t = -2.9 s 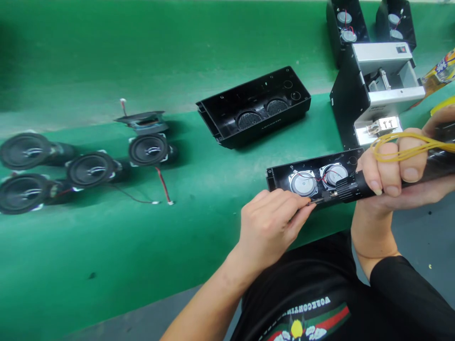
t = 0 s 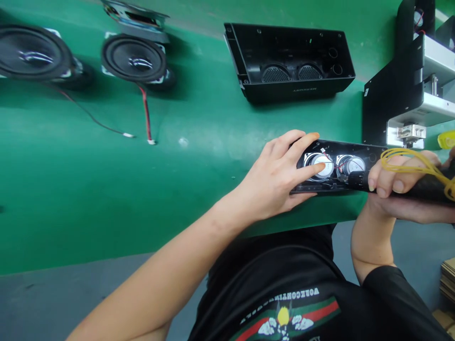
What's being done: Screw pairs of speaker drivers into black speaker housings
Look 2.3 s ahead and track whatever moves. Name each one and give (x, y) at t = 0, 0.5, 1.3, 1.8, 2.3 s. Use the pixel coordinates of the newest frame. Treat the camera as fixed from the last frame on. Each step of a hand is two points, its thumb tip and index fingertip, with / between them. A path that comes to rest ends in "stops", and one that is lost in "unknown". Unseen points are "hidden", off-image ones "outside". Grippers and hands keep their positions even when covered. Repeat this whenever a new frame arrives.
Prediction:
black electric screwdriver with yellow bands: hidden hidden (423, 192) outside outside
black speaker housing: (338, 168) (338, 168) (340, 169) (333, 172) (322, 167)
left hand: (313, 187)/(321, 168) (312, 186)/(321, 168) (315, 189)/(322, 170) (307, 183)/(319, 168) (295, 180)/(310, 164)

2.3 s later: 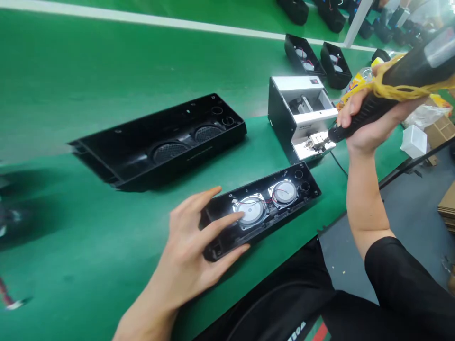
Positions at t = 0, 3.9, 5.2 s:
black electric screwdriver with yellow bands: (398, 83) (336, 176) hidden
black speaker housing: (259, 208) (226, 243) (60, 37)
left hand: (237, 238)/(242, 215) (265, 237)/(261, 213) (117, 58)/(84, 45)
right hand: (407, 108)/(343, 106) (237, 277)/(229, 247) unknown

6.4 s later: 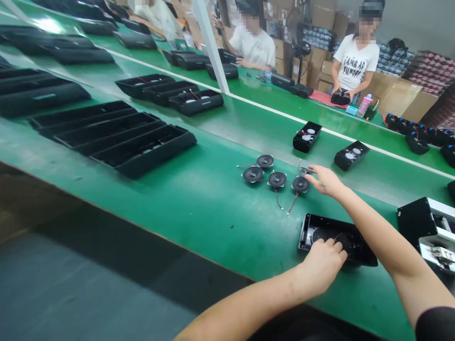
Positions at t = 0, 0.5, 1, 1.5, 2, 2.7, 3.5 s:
speaker driver with red wire: (300, 186) (311, 181) (317, 177) (304, 194) (297, 203) (331, 233) (327, 235)
speaker driver with red wire: (306, 170) (315, 171) (338, 187) (361, 203) (362, 204) (357, 242) (348, 240)
left hand: (334, 270)/(338, 263) (314, 186)/(306, 177) (324, 181)/(318, 172) (311, 196)/(305, 182) (296, 207)/(296, 196) (324, 239)/(328, 226) (323, 243)/(325, 237)

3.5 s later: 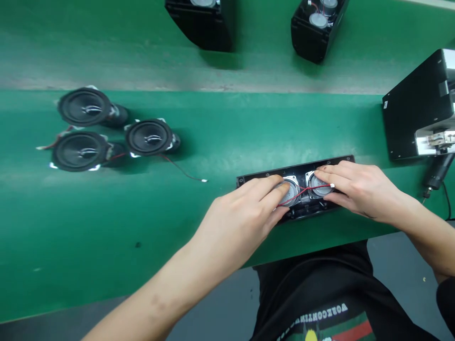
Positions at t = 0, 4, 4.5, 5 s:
black speaker housing: (297, 189) (335, 181) (335, 185) (339, 182)
speaker driver with red wire: (287, 191) (338, 179) stops
speaker driver with red wire: (320, 184) (363, 183) stops
left hand: (284, 203)/(288, 188) (339, 197)/(355, 182) (340, 197)/(355, 180) (344, 198)/(356, 181)

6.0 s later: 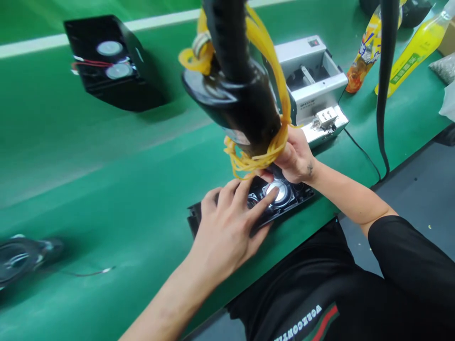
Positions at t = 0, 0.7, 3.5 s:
black electric screwdriver with yellow bands: (242, 109) (432, 48) (262, 140)
black speaker housing: (252, 205) (264, 198) (273, 196)
left hand: (264, 214)/(276, 191) (276, 211)/(286, 190) (273, 219)/(289, 191)
right hand: (268, 147)/(245, 156) outside/(393, 1) (320, 98)/(221, 132)

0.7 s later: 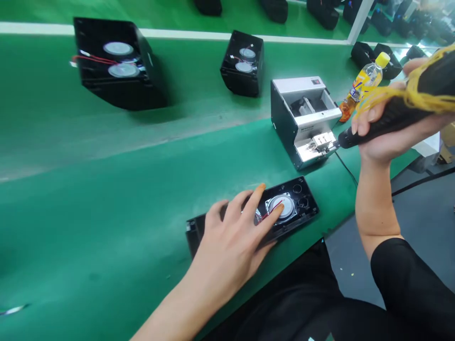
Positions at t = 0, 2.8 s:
black electric screwdriver with yellow bands: (405, 109) (273, 161)
black speaker housing: (255, 216) (264, 214)
left hand: (265, 231)/(279, 208) (260, 240)/(281, 209)
right hand: (449, 112)/(379, 76) (333, 138)/(232, 150)

